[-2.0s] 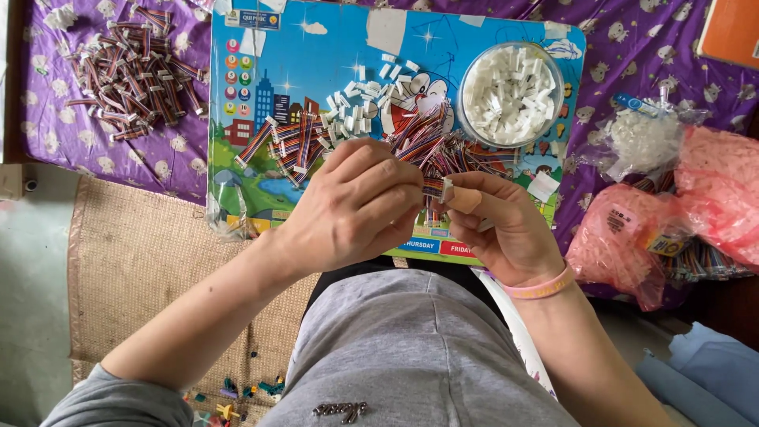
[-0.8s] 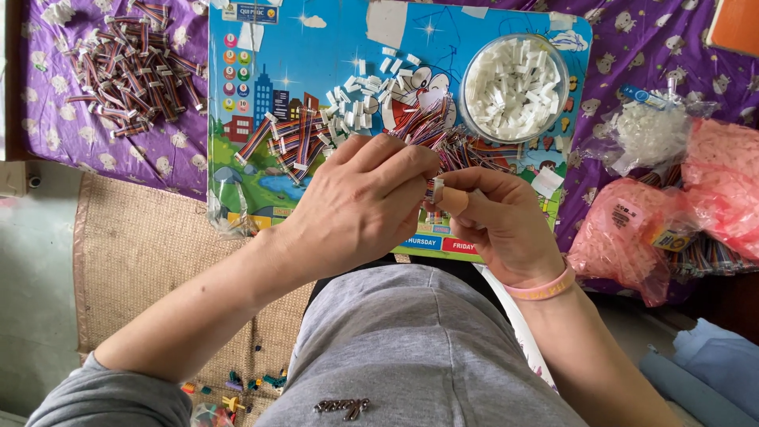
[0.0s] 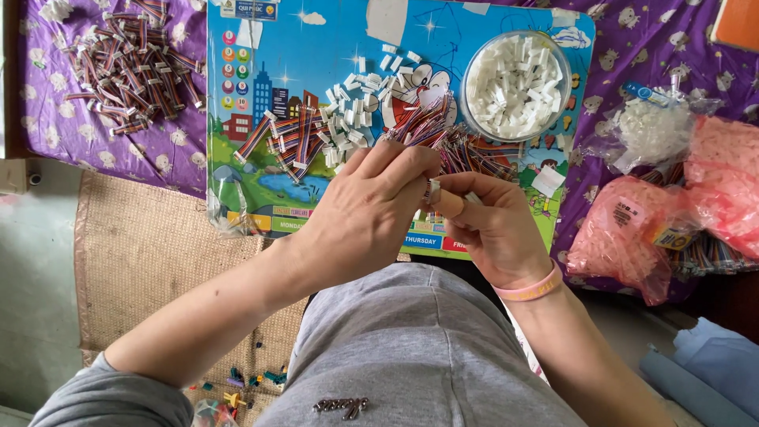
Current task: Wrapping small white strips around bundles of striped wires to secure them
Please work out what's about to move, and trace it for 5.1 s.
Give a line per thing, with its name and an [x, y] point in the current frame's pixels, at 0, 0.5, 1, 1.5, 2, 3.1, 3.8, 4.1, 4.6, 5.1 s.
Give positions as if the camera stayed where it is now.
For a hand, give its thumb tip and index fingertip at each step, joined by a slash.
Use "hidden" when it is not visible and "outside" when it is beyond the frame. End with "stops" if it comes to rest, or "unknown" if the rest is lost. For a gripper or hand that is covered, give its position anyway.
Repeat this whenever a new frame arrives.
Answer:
striped wire bundle: [425, 191] [401, 186] [407, 191] hidden hidden hidden hidden hidden hidden hidden
striped wire bundle: hidden hidden hidden hidden hidden [412, 184] [407, 186] [420, 198] [427, 219] [397, 213]
small white connector: hidden hidden hidden hidden hidden hidden [458, 179] [441, 190] [447, 217] [444, 202]
left hand: [422, 192]/[429, 188] [432, 188]/[420, 164] [415, 196]/[405, 201] [363, 158]/[355, 159] [391, 189]/[373, 191] [432, 167]/[443, 175] [415, 182]/[425, 188] [427, 201]/[432, 212] [438, 228]/[439, 235] [427, 208]/[423, 220]
right hand: [439, 198]/[435, 186] [444, 207]/[437, 188] [423, 202]/[425, 188] [461, 159]/[458, 177] [408, 207]/[398, 210] [447, 191]/[435, 184] [467, 188]/[439, 155] [450, 199]/[437, 173] [440, 208]/[429, 196] [458, 204]/[444, 187]

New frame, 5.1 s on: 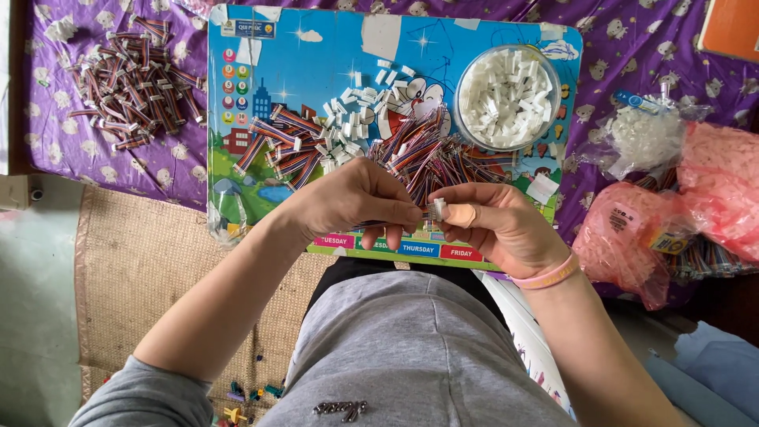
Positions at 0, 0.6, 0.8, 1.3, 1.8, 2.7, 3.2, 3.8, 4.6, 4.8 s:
striped wire bundle: [391, 222] [385, 221] [388, 220] [417, 208] [419, 200] hidden hidden hidden hidden hidden
striped wire bundle: hidden hidden hidden hidden hidden hidden hidden [412, 171] [407, 201] [405, 192]
left hand: [419, 217]/[416, 229] [417, 221]/[417, 228] [418, 219]/[418, 223] [424, 214]/[421, 221] [416, 203]/[422, 219] [356, 152]/[350, 136] [407, 182]/[412, 178] [412, 144]/[426, 150] [438, 184]/[442, 194] [430, 175]/[437, 180]
right hand: [450, 212]/[437, 196] [442, 217]/[433, 198] [440, 216]/[432, 202] [431, 208]/[429, 197] [428, 206]/[429, 193] [478, 162]/[465, 170] [416, 180]/[405, 191] [413, 207]/[415, 222] [446, 159]/[440, 175] [458, 191]/[437, 155]

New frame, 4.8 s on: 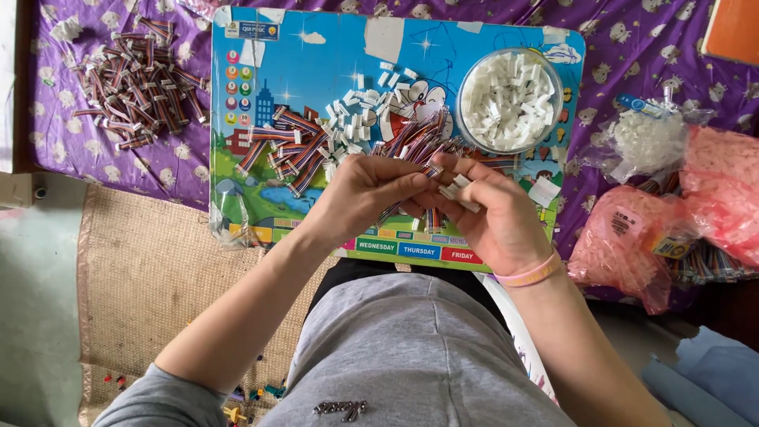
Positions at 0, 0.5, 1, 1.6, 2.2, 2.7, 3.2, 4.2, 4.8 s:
striped wire bundle: [406, 196] [410, 222] [423, 219] [411, 222] [425, 213] [423, 200] [423, 203] [418, 208] hidden
small white connector: [449, 191] [442, 201] [446, 209] [446, 215] [438, 213] [442, 196] [432, 204] [430, 209] hidden
left hand: [430, 179]/[438, 184] [435, 222]/[440, 224] [435, 218]/[444, 219] [426, 225]/[435, 225] [424, 217]/[428, 224] [434, 211]/[437, 219] [423, 209]/[427, 224] [418, 189]/[405, 206] [386, 151]/[381, 152]
right hand: [458, 195]/[438, 159] [443, 198]/[435, 187] [448, 219]/[434, 204] [459, 219]/[446, 205] [441, 220]/[440, 206] [445, 206]/[444, 191] [433, 211]/[433, 198] [431, 215]/[429, 205] [441, 185]/[429, 189]

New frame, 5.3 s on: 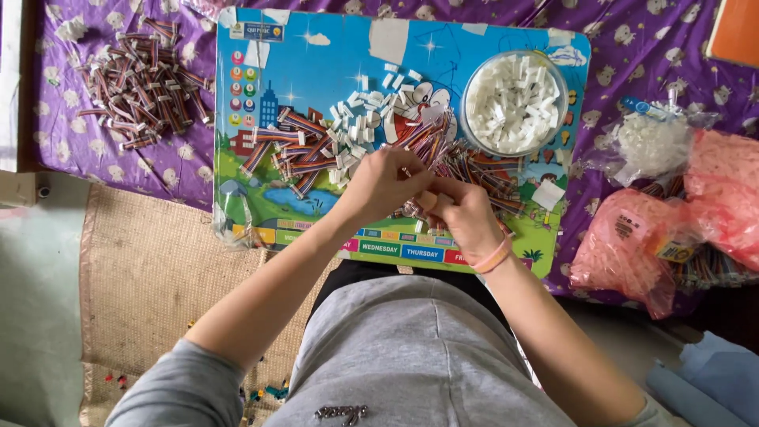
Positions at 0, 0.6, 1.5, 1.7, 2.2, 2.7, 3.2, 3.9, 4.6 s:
striped wire bundle: [412, 180] [427, 183] [422, 211] [416, 203] [429, 229] [428, 227] [406, 232] [401, 234] [423, 228]
small white connector: hidden hidden hidden [466, 198] [444, 207] [443, 214] [448, 222] [447, 225] [439, 228]
left hand: [431, 174]/[424, 182] [438, 151]/[442, 168] [450, 194]/[452, 210] [435, 190]/[441, 202] [439, 230]/[442, 242] [438, 232]/[442, 240] [431, 233]/[430, 243] [429, 236]/[428, 245] [423, 241]/[429, 241]
right hand: [417, 194]/[415, 188] [423, 213]/[422, 211] [466, 170]/[450, 173] [473, 202]/[450, 168] [453, 209]/[433, 184] [447, 215]/[437, 206] [460, 223]/[448, 213] [460, 229]/[446, 215] [444, 233]/[438, 221]

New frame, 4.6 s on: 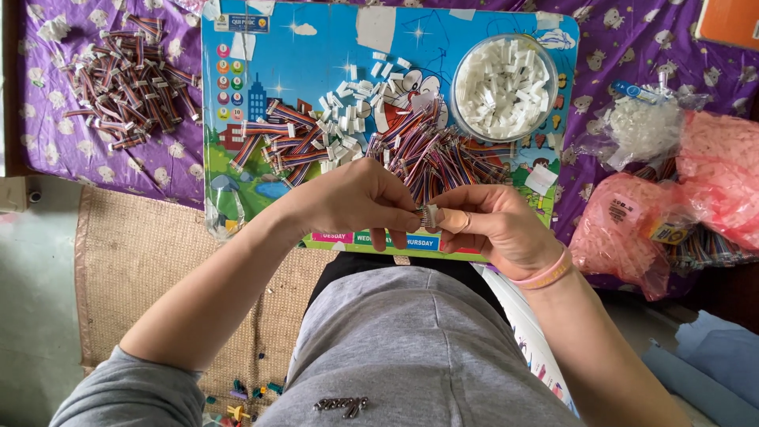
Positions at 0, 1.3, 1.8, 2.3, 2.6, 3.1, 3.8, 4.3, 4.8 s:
striped wire bundle: [415, 216] [420, 199] [418, 199] hidden hidden hidden hidden hidden hidden
striped wire bundle: hidden hidden hidden hidden hidden hidden [449, 160] [416, 180] [420, 220]
small white connector: [432, 216] [432, 199] [427, 200] hidden hidden hidden hidden hidden hidden
left hand: [416, 229]/[422, 228] [415, 200]/[417, 216] [415, 197]/[421, 206] [345, 151]/[344, 154] [377, 164]/[366, 165] [382, 154]/[369, 162] [436, 174]/[437, 172] [425, 151]/[432, 172] [451, 209]/[443, 231]
right hand: [437, 221]/[431, 210] [433, 203]/[433, 193] [428, 206]/[426, 194] [446, 183]/[438, 178] [450, 172]/[440, 172] [381, 214]/[395, 196] [438, 193]/[429, 197] [429, 211]/[415, 219] [454, 172]/[435, 171]

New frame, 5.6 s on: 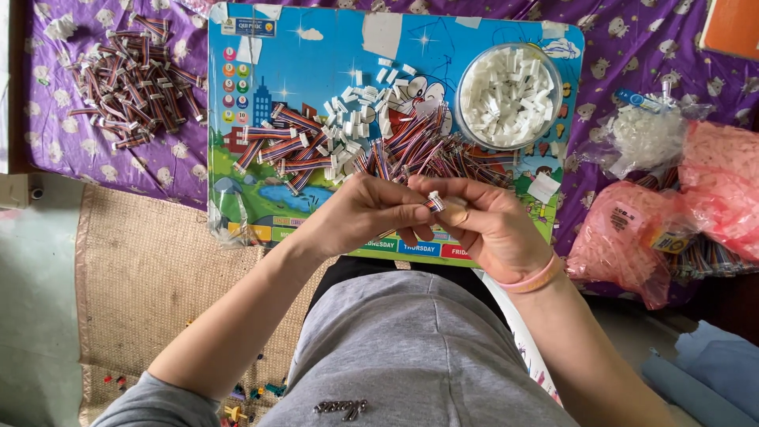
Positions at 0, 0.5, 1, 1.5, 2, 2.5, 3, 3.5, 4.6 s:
striped wire bundle: [421, 213] [422, 217] [400, 225] [417, 216] [427, 207] [427, 196] [425, 201] [431, 191] hidden
small white connector: [434, 197] [443, 208] [446, 216] [442, 211] [440, 207] [440, 193] [435, 205] [443, 190] hidden
left hand: [433, 216]/[439, 221] [435, 223]/[442, 225] [425, 223]/[427, 232] [427, 225]/[429, 224] [429, 209]/[432, 216] [423, 202]/[431, 220] [423, 202]/[421, 215] [424, 197]/[417, 195] [394, 171]/[371, 177]
right hand: [438, 205]/[426, 182] [445, 216]/[432, 186] [456, 220]/[445, 203] [455, 213]/[444, 202] [443, 211]/[440, 200] [443, 200]/[440, 190] [433, 209]/[432, 201] [445, 195]/[441, 186] [437, 193]/[428, 191]

